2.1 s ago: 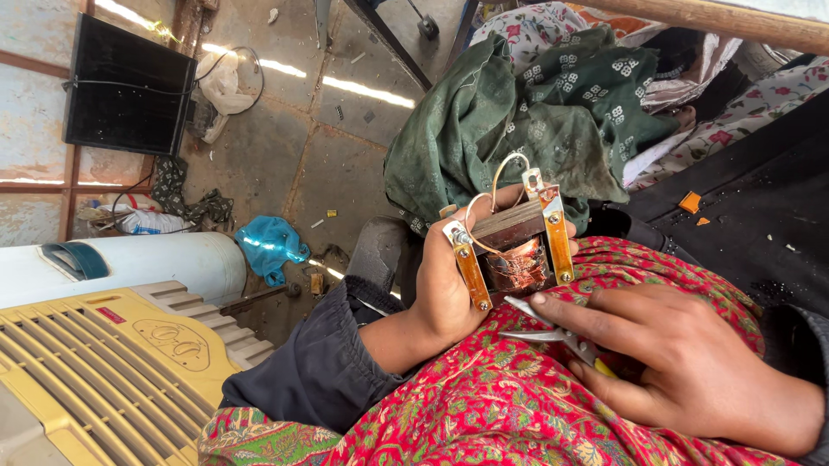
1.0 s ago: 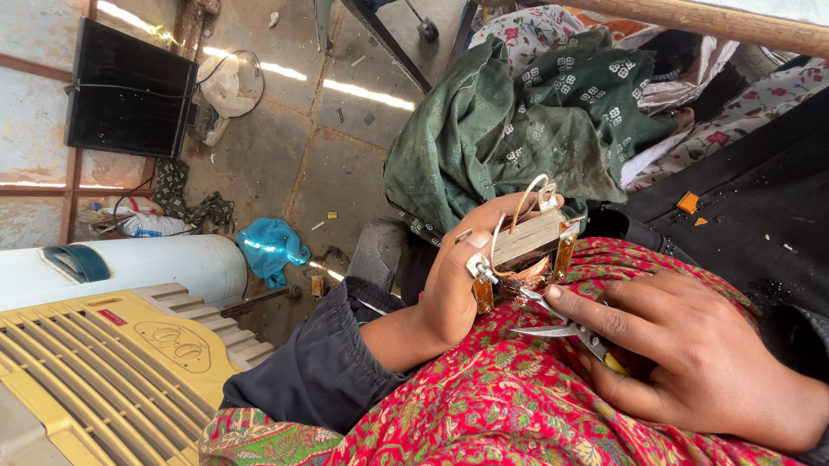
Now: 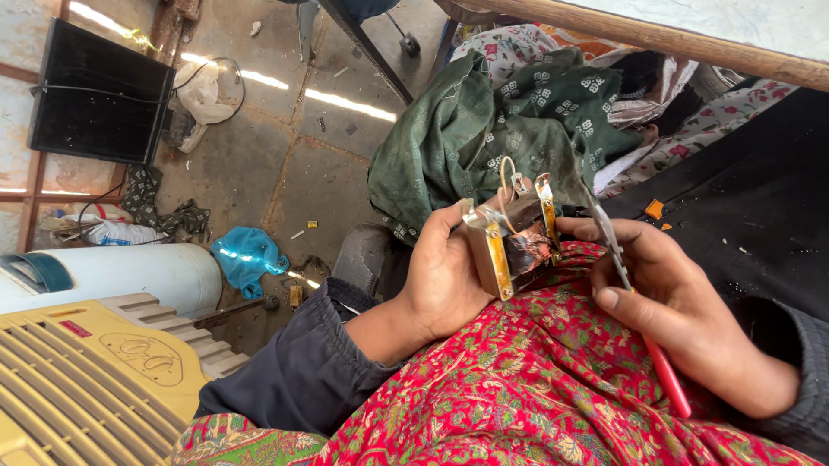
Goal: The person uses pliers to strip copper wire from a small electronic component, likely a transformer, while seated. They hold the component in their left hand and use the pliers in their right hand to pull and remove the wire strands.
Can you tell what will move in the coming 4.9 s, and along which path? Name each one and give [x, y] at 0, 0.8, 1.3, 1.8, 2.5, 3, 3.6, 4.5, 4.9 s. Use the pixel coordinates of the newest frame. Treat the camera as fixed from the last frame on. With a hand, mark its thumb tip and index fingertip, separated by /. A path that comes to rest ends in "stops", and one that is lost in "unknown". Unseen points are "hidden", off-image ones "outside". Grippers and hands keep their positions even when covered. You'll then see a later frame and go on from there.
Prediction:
small transformer with copper coil: [514, 241] [510, 235] [511, 240] [501, 229] [577, 266] [557, 265] [523, 260] [511, 252] [511, 256]
cutting pliers with yellow-red handles: [626, 282] [582, 324] [572, 334] [583, 340] [652, 256] [656, 238] [662, 247] [591, 278] [617, 283]
left hand: [464, 197]/[532, 184] [438, 183]/[525, 180] [445, 188]/[524, 180] [423, 168]/[532, 168] [540, 265]/[531, 201] [550, 243]/[535, 242] [506, 200]/[570, 224] [513, 241]/[519, 221] [493, 223]/[525, 220]
right hand: [596, 300]/[574, 231] [583, 355]/[546, 271] [576, 363]/[530, 285] [585, 364]/[545, 281] [643, 259]/[606, 221] [654, 239]/[602, 212] [657, 250]/[601, 198] [575, 296]/[578, 256] [611, 286]/[590, 268]

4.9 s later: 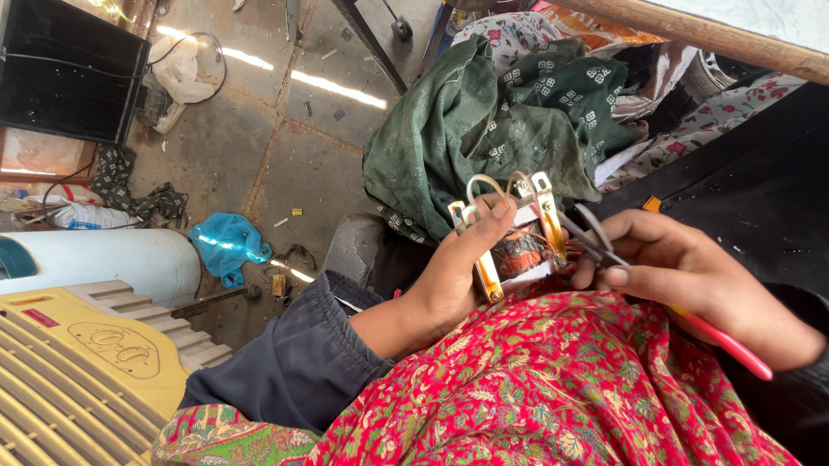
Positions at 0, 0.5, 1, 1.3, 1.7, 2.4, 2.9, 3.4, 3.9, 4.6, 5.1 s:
small transformer with copper coil: [516, 241] [527, 239] [540, 243] [546, 236] [538, 208] [534, 208] [530, 200] stops
cutting pliers with yellow-red handles: [622, 269] [640, 227] [588, 245] [632, 231] [625, 258] [622, 252] [612, 242] [629, 243] [633, 241] [616, 235] [619, 245]
left hand: [499, 206]/[530, 205] [554, 257]/[548, 211] [548, 225]/[560, 204] [524, 177]/[565, 193] [497, 142]/[566, 175] [501, 134]/[559, 174] [493, 129]/[566, 168] [489, 127]/[566, 163] [487, 125]/[567, 163] [484, 131]/[557, 168] [492, 128]/[568, 167]
right hand: [615, 272]/[594, 255] [618, 248]/[636, 188] [577, 321]/[593, 201] [648, 305]/[665, 203] [629, 319]/[637, 232] [641, 301]/[644, 227] [623, 291]/[634, 214] [644, 295]/[656, 217] [646, 295]/[661, 217] [616, 281]/[623, 215] [632, 295]/[645, 219]

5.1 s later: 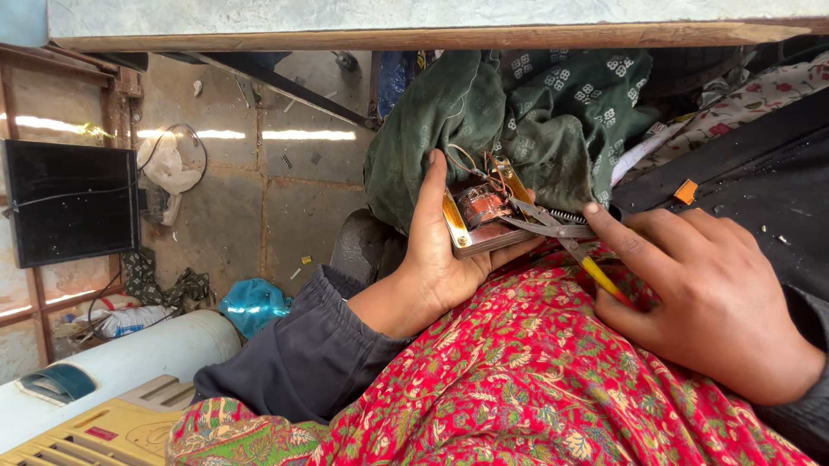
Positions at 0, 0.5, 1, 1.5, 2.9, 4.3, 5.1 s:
cutting pliers with yellow-red handles: [576, 242] [567, 239] [575, 237] [586, 254] [573, 253] [580, 245] [564, 278]
left hand: [427, 154]/[513, 173] [432, 165]/[503, 174] [436, 161]/[511, 175] [416, 177]/[483, 157] [429, 173]/[511, 184] [461, 184]/[498, 178] [429, 183]/[479, 156]
right hand: [604, 290]/[593, 212] [588, 283]/[581, 213] [585, 286]/[580, 209] [600, 292]/[596, 221] [587, 306]/[573, 231] [595, 290]/[591, 204] [590, 329]/[563, 237]

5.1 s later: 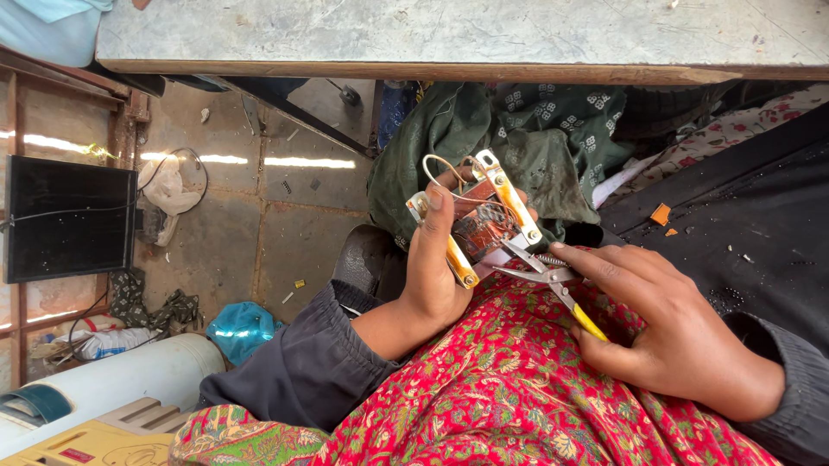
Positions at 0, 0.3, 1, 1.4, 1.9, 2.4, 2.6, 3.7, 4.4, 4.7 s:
small transformer with copper coil: [481, 223] [479, 232] [472, 225] [483, 228] [489, 239] [501, 250] [499, 236] [479, 222] [487, 225] [494, 234]
cutting pliers with yellow-red handles: [561, 286] [558, 286] [574, 298] [562, 292] [568, 320] [559, 326] [551, 310] [548, 270] [559, 263] [543, 288]
left hand: [434, 193]/[481, 170] [447, 216]/[474, 180] [499, 241]/[459, 174] [485, 239]/[476, 178] [490, 244]/[499, 186] [463, 204]/[532, 195] [452, 192]/[525, 186] [487, 239]/[471, 179] [516, 272]/[471, 179] [481, 246]/[491, 183]
right hand: [586, 335]/[560, 246] [574, 328]/[555, 244] [593, 330]/[552, 290] [568, 324]/[552, 256] [585, 346]/[540, 331] [574, 345]/[521, 331] [561, 332]/[517, 310] [549, 299]/[542, 242] [560, 302]/[559, 241] [555, 314]/[542, 294]

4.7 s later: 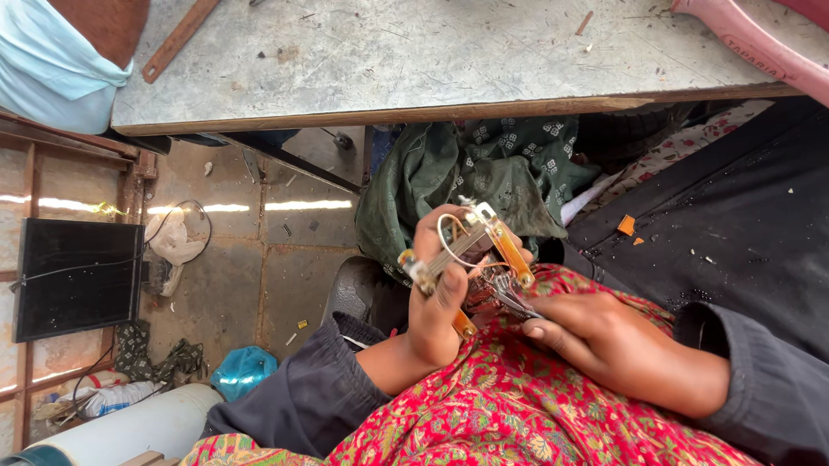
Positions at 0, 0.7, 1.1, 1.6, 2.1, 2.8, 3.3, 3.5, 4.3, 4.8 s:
small transformer with copper coil: [469, 259] [444, 246] [412, 253] [400, 253] [364, 261] [336, 278] [340, 282] [355, 281] [357, 255] [393, 259]
cutting pliers with yellow-red handles: [525, 308] [500, 288] [486, 290] [472, 291] [434, 298] [436, 270] [461, 287] [463, 294] [455, 273] [472, 250]
left hand: [454, 271]/[466, 212] [403, 227]/[448, 191] [427, 259]/[403, 198] [406, 244]/[389, 212] [326, 249]/[352, 216] [321, 313]/[306, 220] [314, 300]/[330, 215] [310, 285]/[354, 214] [332, 255]/[353, 204] [344, 234]/[397, 218]
right hand: [537, 333]/[525, 314] [511, 288]/[495, 320] [480, 296]/[491, 313] [465, 329]/[440, 289] [500, 334]/[423, 322] [450, 294]/[420, 232] [469, 310]/[457, 297] [471, 320]/[459, 322] [454, 299]/[444, 271] [494, 253]/[467, 233]

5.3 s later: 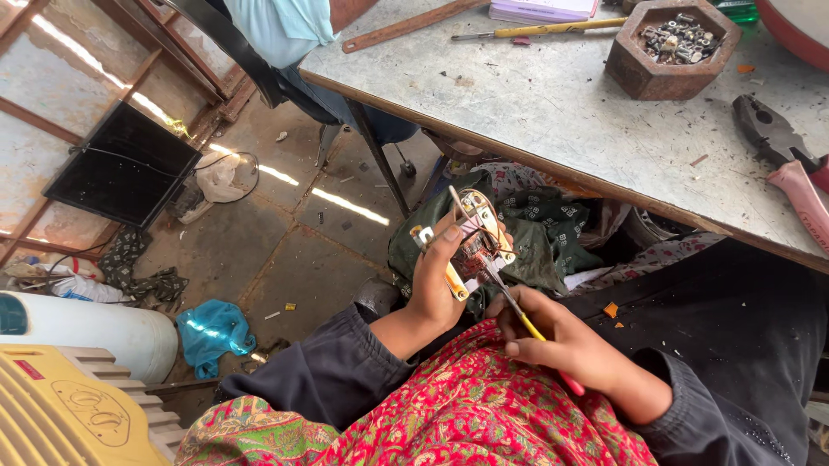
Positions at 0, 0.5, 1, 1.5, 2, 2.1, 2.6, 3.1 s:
small transformer with copper coil: [468, 247] [464, 247] [474, 251] [483, 255] [477, 260] [474, 259] [486, 257] [479, 251]
cutting pliers with yellow-red handles: [516, 308] [509, 307] [516, 310] [513, 322] [531, 279] [528, 281] [510, 319] [513, 306]
left hand: [452, 229]/[484, 208] [460, 246]/[483, 215] [470, 256]/[495, 211] [467, 239]/[509, 220] [473, 227]/[491, 230] [473, 228]/[490, 231] [468, 239]/[518, 217] [475, 253]/[482, 203]
right hand: [513, 349]/[496, 313] [503, 331]/[486, 315] [504, 325]/[496, 320] [502, 342]/[499, 360] [531, 292]/[543, 278] [525, 295]/[535, 282] [502, 343]/[488, 360] [498, 318]/[503, 285]

